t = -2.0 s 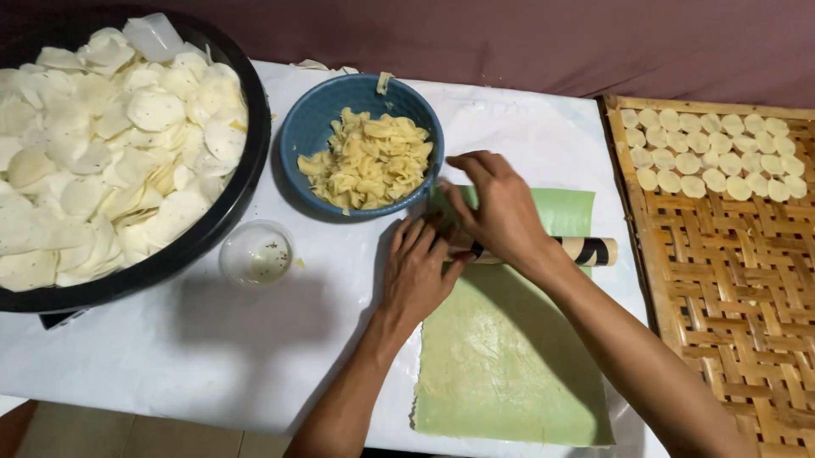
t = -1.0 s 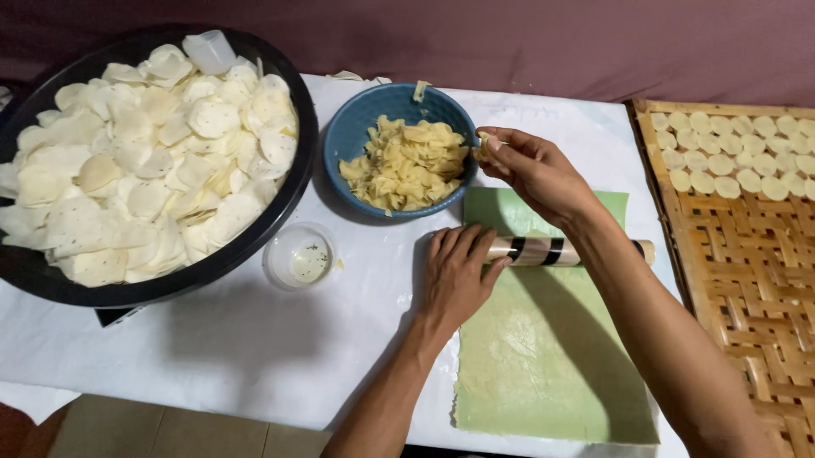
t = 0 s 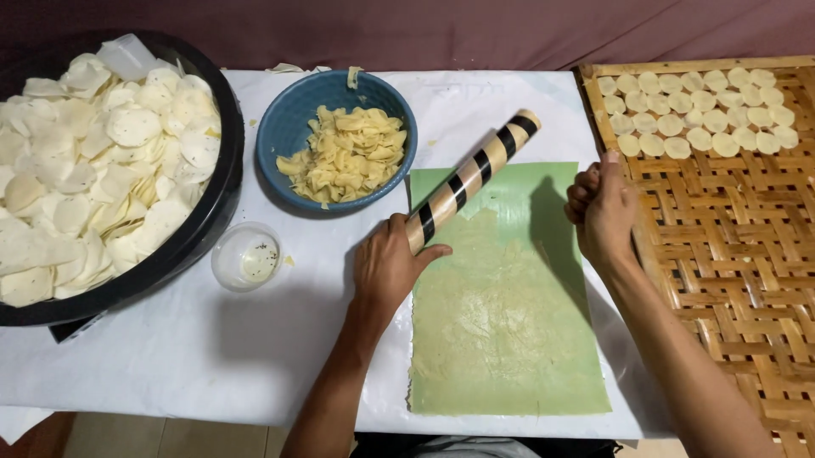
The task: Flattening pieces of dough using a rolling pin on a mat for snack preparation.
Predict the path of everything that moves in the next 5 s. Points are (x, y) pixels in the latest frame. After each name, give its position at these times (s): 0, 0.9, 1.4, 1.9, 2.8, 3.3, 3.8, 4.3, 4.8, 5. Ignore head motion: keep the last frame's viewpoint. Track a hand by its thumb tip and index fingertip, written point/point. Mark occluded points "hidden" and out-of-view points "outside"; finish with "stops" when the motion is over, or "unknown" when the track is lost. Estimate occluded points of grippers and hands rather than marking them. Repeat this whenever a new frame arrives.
wooden rolling pin with black stripes: (461, 186) (492, 154) (471, 158) (468, 160) (470, 173) (471, 203) (491, 228) (507, 267) (497, 282) (496, 280)
green mat: (503, 290) (503, 290) (503, 290) (503, 290) (503, 290) (503, 290) (554, 326) (556, 315) (526, 285) (526, 285)
small lump of yellow dough: hidden (548, 221) (521, 218) (487, 232) (475, 246) (475, 264) (473, 287) stops
left hand: (444, 251)/(406, 226) (464, 218)/(444, 204) (444, 229)/(427, 224) (449, 233)/(432, 230) (448, 238)/(432, 241) (452, 260)/(436, 264) (463, 302)/(438, 282) (457, 316)/(443, 275) (469, 316)/(435, 262) (467, 299)/(426, 259)
right hand: (621, 155)/(600, 193) (552, 232)/(542, 204) (525, 220)/(514, 225) (484, 231)/(477, 220) (481, 270)/(473, 261) (487, 290)/(471, 277) (579, 269)/(575, 241) (559, 188)/(544, 180) (499, 272)/(490, 230) (496, 267)/(489, 224)

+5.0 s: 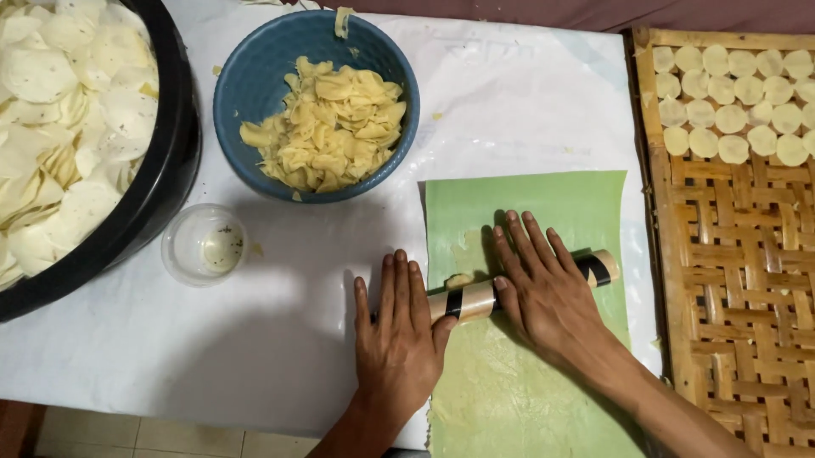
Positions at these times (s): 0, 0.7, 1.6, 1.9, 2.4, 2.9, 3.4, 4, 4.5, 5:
wooden rolling pin with black stripes: (494, 294) (498, 268) (498, 258) (485, 276) (491, 300) (491, 299) (491, 300) (493, 306) (485, 260) (493, 241)
left hand: (457, 311)/(415, 259) (447, 253)/(406, 199) (459, 252)/(417, 201) (462, 313)/(436, 266) (438, 324)/(448, 291) (437, 323)/(448, 288) (434, 324)/(448, 287) (444, 326)/(447, 288) (447, 276)/(441, 243) (452, 212)/(418, 167)
right hand: (497, 278)/(496, 224) (484, 224)/(491, 163) (478, 227)/(478, 171) (487, 259)/(492, 194) (470, 255)/(458, 232) (504, 283)/(484, 267) (487, 293)/(468, 277) (489, 278)/(480, 263) (480, 257)/(478, 219) (478, 198)/(481, 146)

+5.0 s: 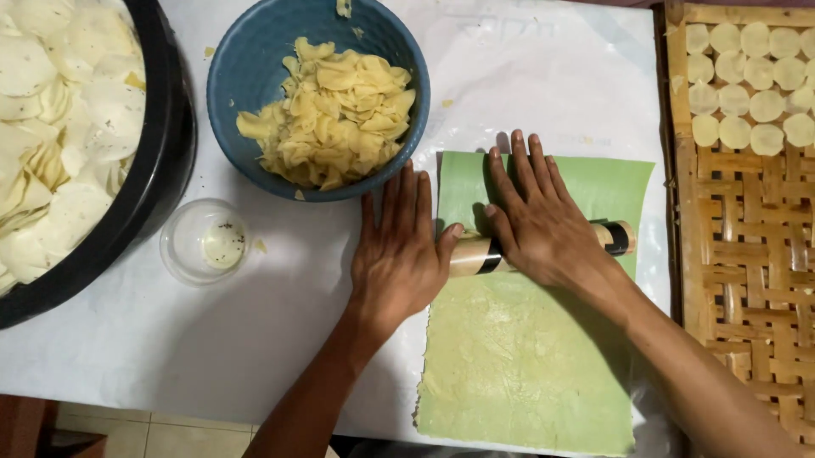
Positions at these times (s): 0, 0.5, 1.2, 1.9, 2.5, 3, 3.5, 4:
wooden rolling pin with black stripes: (502, 253) (495, 262) (499, 309) (486, 295) (489, 284) (489, 292) (491, 320) (486, 310)
left hand: (459, 222)/(424, 174) (457, 245)/(422, 197) (434, 325)/(449, 297) (423, 315)/(442, 287) (452, 284)/(430, 247) (463, 320)/(434, 269) (468, 385)/(445, 332) (468, 341)/(433, 287)
right hand: (487, 208)/(492, 152) (483, 224)/(491, 171) (480, 232)/(465, 174) (488, 294)/(489, 239) (482, 260)/(477, 209) (484, 290)/(489, 232) (492, 351)/(499, 294) (470, 318)/(479, 256)

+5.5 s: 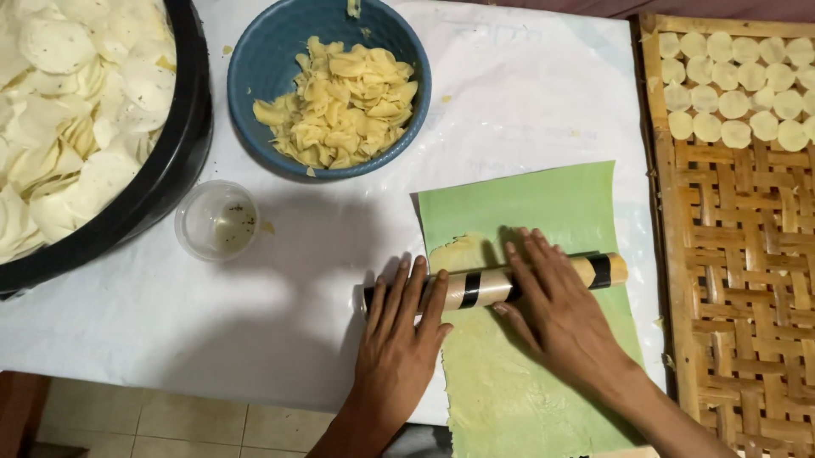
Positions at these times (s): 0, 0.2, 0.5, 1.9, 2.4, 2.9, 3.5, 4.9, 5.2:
wooden rolling pin with black stripes: (494, 286) (497, 285) (469, 283) (452, 271) (458, 231) (461, 224) (479, 260) (481, 253) (485, 236)
green mat: (532, 316) (532, 316) (532, 316) (532, 316) (532, 316) (532, 316) (532, 316) (532, 316) (537, 336)
left hand: (451, 326)/(443, 274) (410, 302)/(438, 275) (399, 304)/(398, 268) (431, 286)/(436, 260) (461, 229)/(422, 182) (467, 215)/(428, 167) (460, 287)/(442, 245) (475, 254)/(438, 198) (477, 212)/(446, 172)
right hand: (496, 313)/(511, 242) (517, 308)/(534, 250) (508, 302)/(516, 247) (503, 235)/(497, 186) (475, 208)/(481, 157) (476, 191)/(477, 144) (490, 257)/(498, 215) (490, 240)/(499, 187) (495, 206)/(505, 188)

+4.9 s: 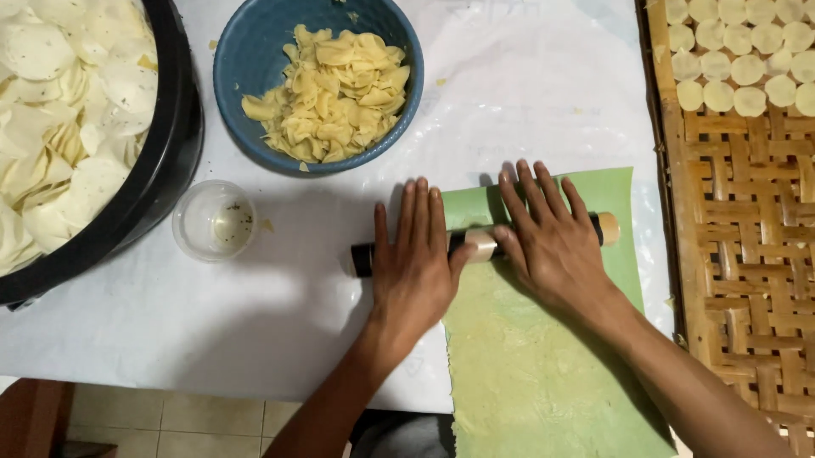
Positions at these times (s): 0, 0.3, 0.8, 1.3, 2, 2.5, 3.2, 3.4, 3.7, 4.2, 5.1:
wooden rolling pin with black stripes: (485, 243) (487, 225) (502, 244) (478, 201) (529, 242) (506, 281) (480, 350) (455, 273) (457, 195) (465, 198) (466, 200)
green mat: (548, 318) (552, 324) (530, 240) (533, 220) (533, 220) (533, 220) (527, 231) (524, 234) (510, 249) stops
left hand: (479, 244)/(437, 191) (477, 201)/(443, 164) (481, 265)/(475, 232) (440, 223)/(429, 188) (497, 216)/(480, 182) (463, 283)/(470, 229) (438, 355)/(437, 314) (424, 287)/(408, 251) (435, 218)/(418, 181) (426, 219)/(420, 190) (429, 218)/(420, 194)
right hand: (493, 229)/(499, 174) (497, 194)/(508, 176) (505, 115)/(502, 84) (481, 376)/(454, 358) (532, 212)/(560, 166) (497, 325)/(521, 275) (639, 272)/(652, 260) (630, 284)/(632, 315) (592, 209)/(588, 212) (336, 67)/(343, 43) (360, 79)/(349, 59)

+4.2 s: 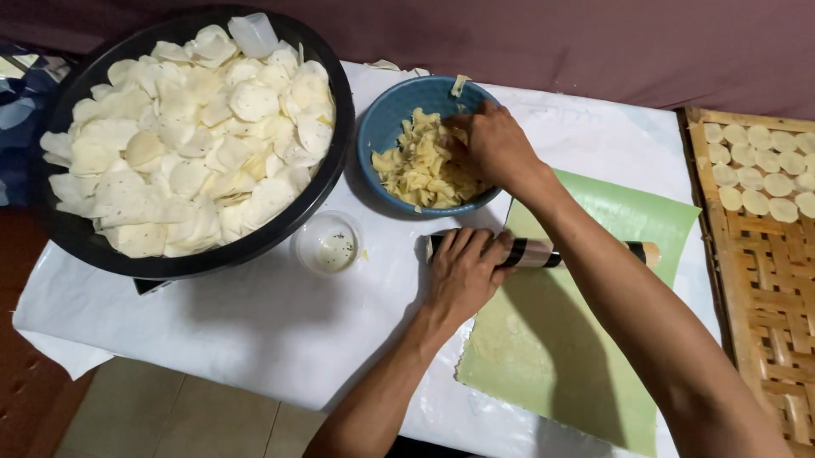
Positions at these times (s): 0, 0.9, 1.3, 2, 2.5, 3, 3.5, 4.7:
right hand: (451, 141)/(457, 126) (471, 151)/(462, 137) (458, 153)/(460, 154) (469, 177)/(471, 156) (472, 163)/(471, 156) (493, 169)/(485, 150) (479, 195)/(490, 161) (586, 158)/(577, 156)

